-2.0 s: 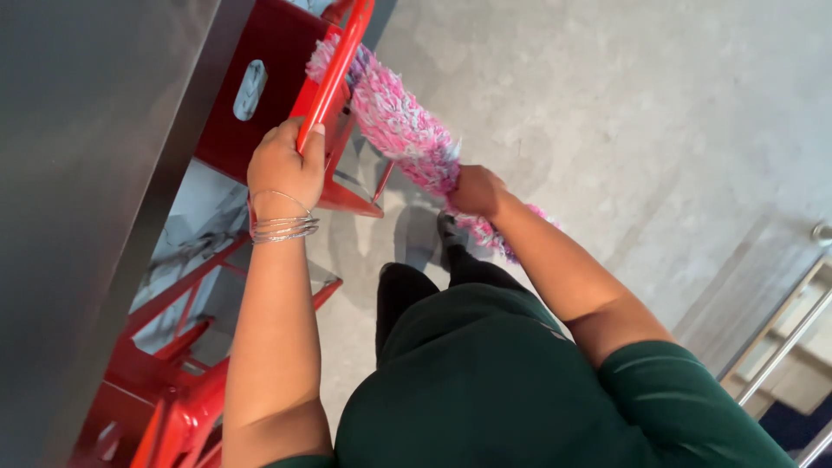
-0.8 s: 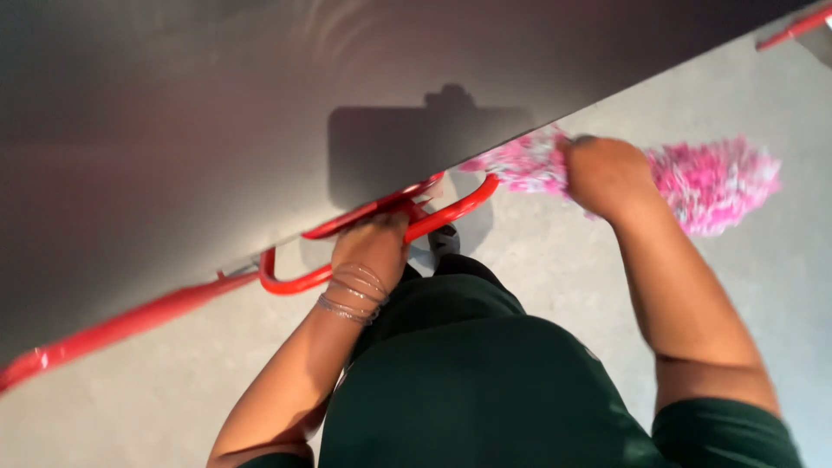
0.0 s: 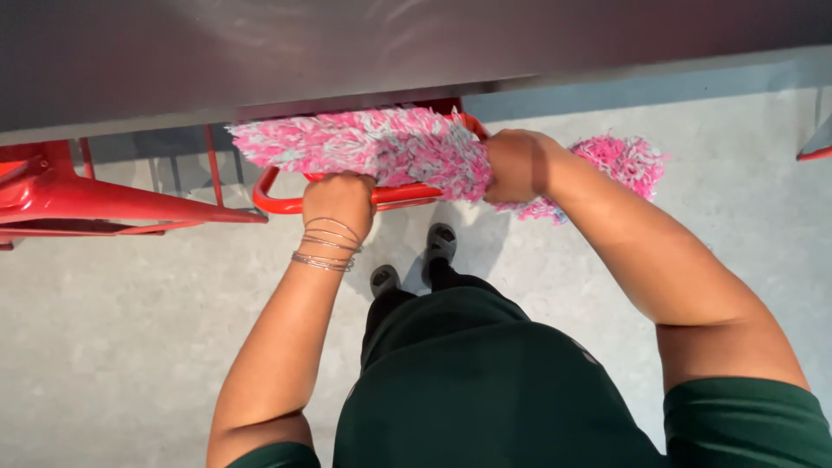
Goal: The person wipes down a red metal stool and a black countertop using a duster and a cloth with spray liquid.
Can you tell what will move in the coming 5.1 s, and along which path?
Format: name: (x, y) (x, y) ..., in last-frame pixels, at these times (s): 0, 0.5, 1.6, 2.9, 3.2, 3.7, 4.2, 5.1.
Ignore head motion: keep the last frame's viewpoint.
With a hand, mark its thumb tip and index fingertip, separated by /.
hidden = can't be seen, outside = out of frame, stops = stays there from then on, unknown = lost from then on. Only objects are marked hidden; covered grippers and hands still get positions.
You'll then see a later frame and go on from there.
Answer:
pink and grey fluffy duster: (445, 162) (430, 214) (476, 157) (415, 137) (384, 200) (374, 177) (467, 133) (454, 172)
red metal stool with low backrest: (370, 162) (369, 155) (355, 190) (328, 193) (322, 188) (319, 181) (324, 183) (343, 177)
left hand: (365, 194)/(366, 191) (358, 245)/(358, 243) (416, 261)/(401, 243) (412, 267)/(400, 250) (387, 260)/(374, 237) (388, 253)/(367, 229) (392, 253)/(373, 228) (397, 251)/(374, 223)
right hand: (486, 191)/(472, 177) (473, 257)/(471, 236) (509, 169)/(509, 164) (411, 146)/(433, 142) (403, 208)/(420, 195) (393, 182)/(406, 176) (457, 135)/(471, 142) (471, 191)/(487, 188)

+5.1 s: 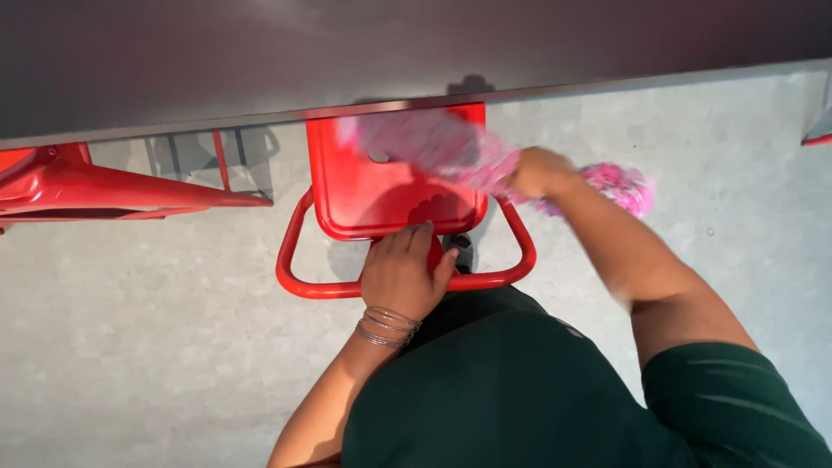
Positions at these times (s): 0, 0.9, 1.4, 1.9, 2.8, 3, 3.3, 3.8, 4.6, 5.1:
pink and grey fluffy duster: (487, 162) (536, 133) (455, 171) (473, 133) (544, 156) (547, 161) (539, 175) (504, 314) (491, 317) (454, 354)
red metal stool with low backrest: (397, 175) (395, 173) (394, 178) (394, 171) (410, 179) (419, 175) (432, 177) (421, 201) (401, 214) (403, 224)
left hand: (452, 252)/(428, 223) (454, 251)/(428, 221) (453, 251)/(427, 223) (453, 250)/(428, 220) (451, 252)/(428, 223) (450, 249)/(427, 221) (452, 245)/(426, 219) (456, 265)/(446, 243) (464, 277)/(443, 259) (459, 275)/(450, 266)
right hand: (506, 183)/(520, 180) (528, 132)/(545, 132) (474, 191)/(488, 184) (461, 137)/(472, 146) (557, 176)/(564, 174) (551, 186)/(558, 180) (550, 222)/(557, 219) (508, 350)/(510, 345) (489, 338)/(491, 322) (457, 368)/(462, 365)

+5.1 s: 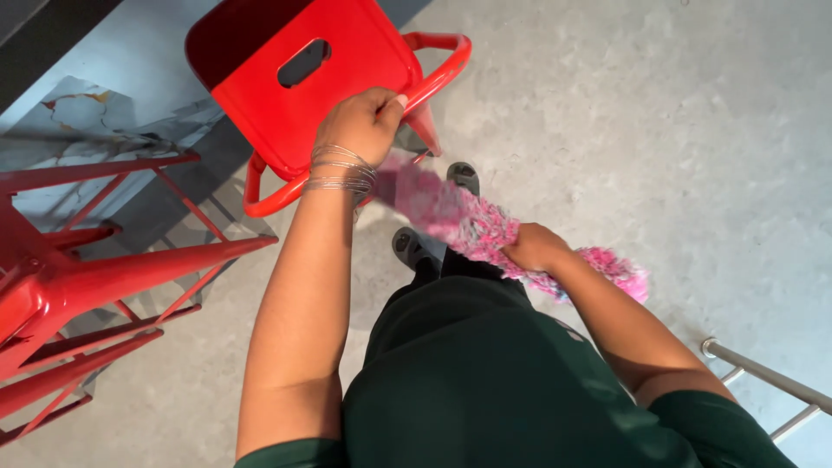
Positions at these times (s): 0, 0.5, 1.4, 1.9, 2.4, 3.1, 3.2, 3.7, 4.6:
pink and grey fluffy duster: (487, 231) (424, 222) (654, 49) (402, 51) outside (472, 25) (459, 28) (437, 2) outside
red metal stool with low backrest: (316, 85) (320, 86) (287, 82) (277, 70) (282, 61) (316, 77) (318, 80) (305, 68) hidden
left hand: (401, 100)/(395, 108) (399, 102)/(393, 116) (368, 71)/(362, 66) (277, 126)/(284, 125) (329, 111)/(319, 109) (273, 157)/(259, 172) (264, 163)/(261, 184) (261, 163)/(262, 171) (114, 49)/(103, 61)
right hand: (497, 240)/(502, 237) (440, 248)/(448, 244) (688, 74)/(704, 66) (395, 88)/(399, 89) (421, 30)/(432, 29) (471, 31)/(469, 39) (448, 39)/(447, 53) (431, 25)/(426, 31) outside

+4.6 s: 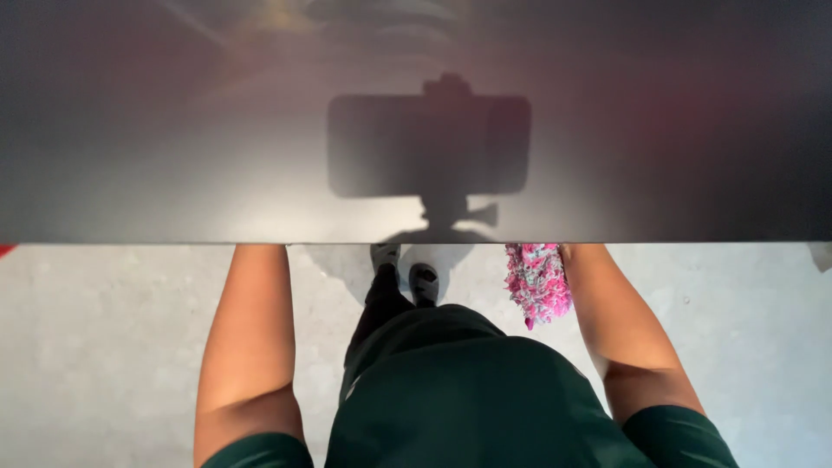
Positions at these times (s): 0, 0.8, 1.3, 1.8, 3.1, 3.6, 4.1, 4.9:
pink and grey fluffy duster: (536, 260) (568, 279) (745, 336) (722, 197) (725, 92) outside outside (810, 302)
left hand: (309, 148)/(293, 144) (499, 235)/(493, 217) (528, 295)/(548, 270) (498, 184)/(487, 116) (764, 144)/(775, 57) (702, 162)/(703, 99) (699, 171)/(703, 122) (708, 198)/(715, 153)
right hand: (533, 171)/(526, 159) (563, 304)/(563, 290) (693, 361)/(696, 340) (708, 243)/(714, 228) (702, 143)/(716, 118) outside outside/(831, 35) (761, 320)/(767, 317)

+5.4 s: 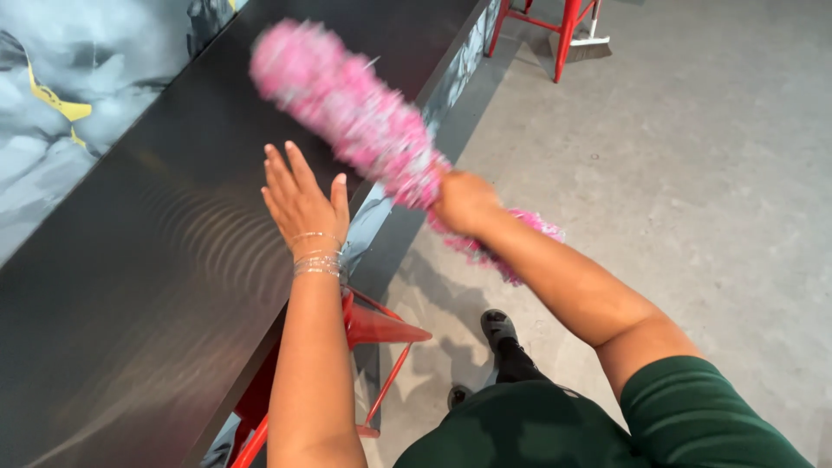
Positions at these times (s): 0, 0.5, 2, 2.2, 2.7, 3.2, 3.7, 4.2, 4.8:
pink and grey fluffy duster: (410, 162) (492, 75) (411, 43) outside (349, 60) outside outside outside outside
left hand: (342, 178)/(290, 146) (359, 190)/(323, 159) (413, 68)/(368, 46) (449, 63)/(411, 34) (459, 27)/outside (446, 38)/(403, 20) (438, 45)/(392, 31) (458, 19)/outside outside
right hand: (440, 199)/(439, 176) (516, 111)/(516, 98) (443, 54)/(438, 52) outside (381, 50)/(374, 42) outside outside outside outside

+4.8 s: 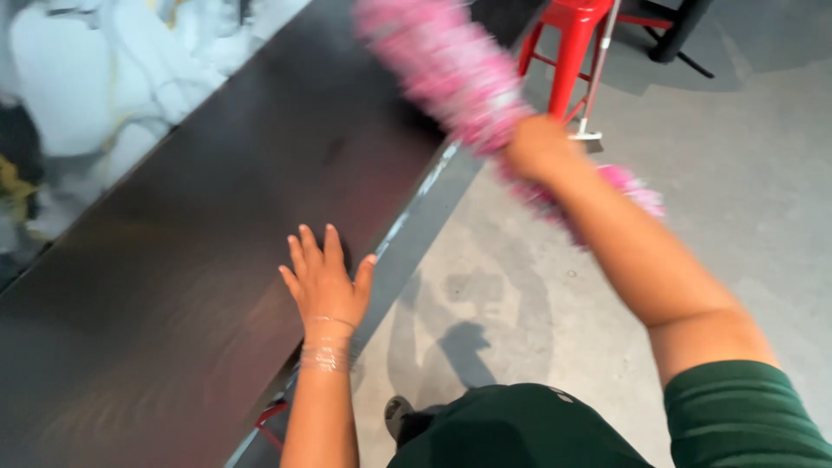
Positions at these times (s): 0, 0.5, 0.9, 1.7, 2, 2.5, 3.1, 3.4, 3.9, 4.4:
pink and grey fluffy duster: (501, 117) (485, 125) (429, 114) (361, 119) (411, 26) (400, 82) (537, 1) (495, 83) (568, 15) outside
left hand: (371, 258)/(324, 227) (373, 232)/(320, 204) (452, 163)/(403, 126) (451, 157)/(401, 124) (450, 147)/(403, 120) (453, 127)/(403, 97) (471, 114)/(424, 86) (487, 99)/(442, 67) (514, 77)/(473, 49) (497, 56)/(457, 38)
right hand: (513, 159)/(521, 151) (513, 155)/(511, 147) (458, 139)/(456, 126) (393, 121)/(381, 113) (432, 41)/(429, 37) (436, 89)/(428, 84) (553, 35)/(559, 27) (534, 94)/(520, 84) (593, 49)/(594, 39) outside

